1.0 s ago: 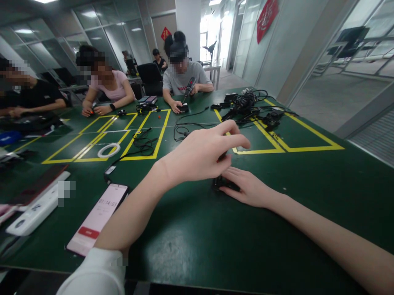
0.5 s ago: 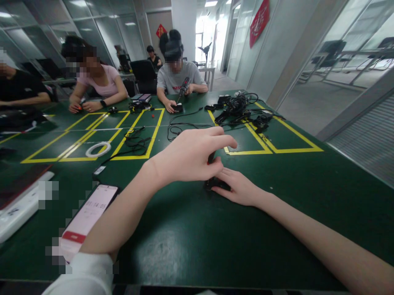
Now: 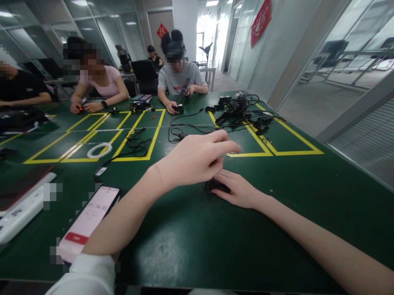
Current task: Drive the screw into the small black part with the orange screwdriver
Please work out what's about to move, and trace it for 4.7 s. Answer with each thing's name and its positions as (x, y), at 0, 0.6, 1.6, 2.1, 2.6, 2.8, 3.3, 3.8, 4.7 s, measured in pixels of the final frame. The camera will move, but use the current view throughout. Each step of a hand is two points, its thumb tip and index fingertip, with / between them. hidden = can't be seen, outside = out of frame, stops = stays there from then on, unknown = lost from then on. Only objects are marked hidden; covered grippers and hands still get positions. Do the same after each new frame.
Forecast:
left hand: (220, 158)/(233, 155) (223, 163)/(236, 153) (214, 156)/(235, 145) (217, 163)/(243, 149) (221, 156)/(241, 150) (219, 162)/(241, 154) (218, 160)/(237, 154) stops
right hand: (211, 191)/(207, 183) (211, 191)/(206, 184) (211, 191)/(207, 184) (212, 191)/(208, 186) (215, 193)/(207, 185) (220, 193)/(207, 184) (227, 191)/(219, 190) (223, 188)/(219, 191) (218, 186)/(218, 186)

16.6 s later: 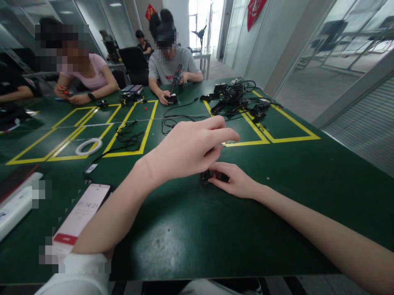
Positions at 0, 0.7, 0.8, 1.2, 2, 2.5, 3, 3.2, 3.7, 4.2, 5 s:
right hand: (208, 179)/(204, 174) (210, 178)/(206, 175) (210, 178)/(206, 175) (210, 178)/(207, 174) (210, 177)/(207, 175) (210, 178)/(206, 174) (211, 178)/(207, 173) (210, 178)/(208, 174) (217, 177)/(205, 171) (211, 182)/(212, 181) (212, 177)/(211, 173)

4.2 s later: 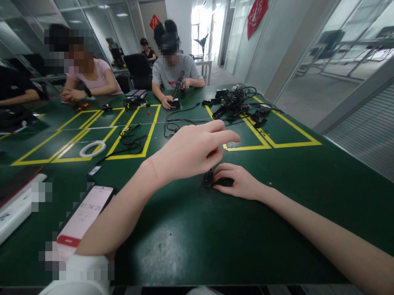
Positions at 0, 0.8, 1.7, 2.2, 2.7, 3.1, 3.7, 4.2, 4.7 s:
right hand: (213, 186)/(214, 186) (214, 181)/(213, 177) (209, 180)/(206, 176) stops

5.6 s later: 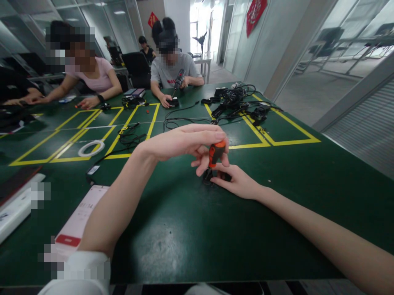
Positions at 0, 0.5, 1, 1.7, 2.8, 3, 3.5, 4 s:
orange and black screwdriver: (216, 154) (210, 154) (206, 154) (205, 148) (207, 144) (208, 148) (208, 147) (210, 150)
left hand: (226, 139)/(226, 154) (225, 149)/(221, 154) (222, 152)/(214, 151) (232, 139)/(209, 144) (213, 137)/(229, 135) (211, 143)/(229, 139) (215, 139)/(228, 138) (215, 144)/(229, 140)

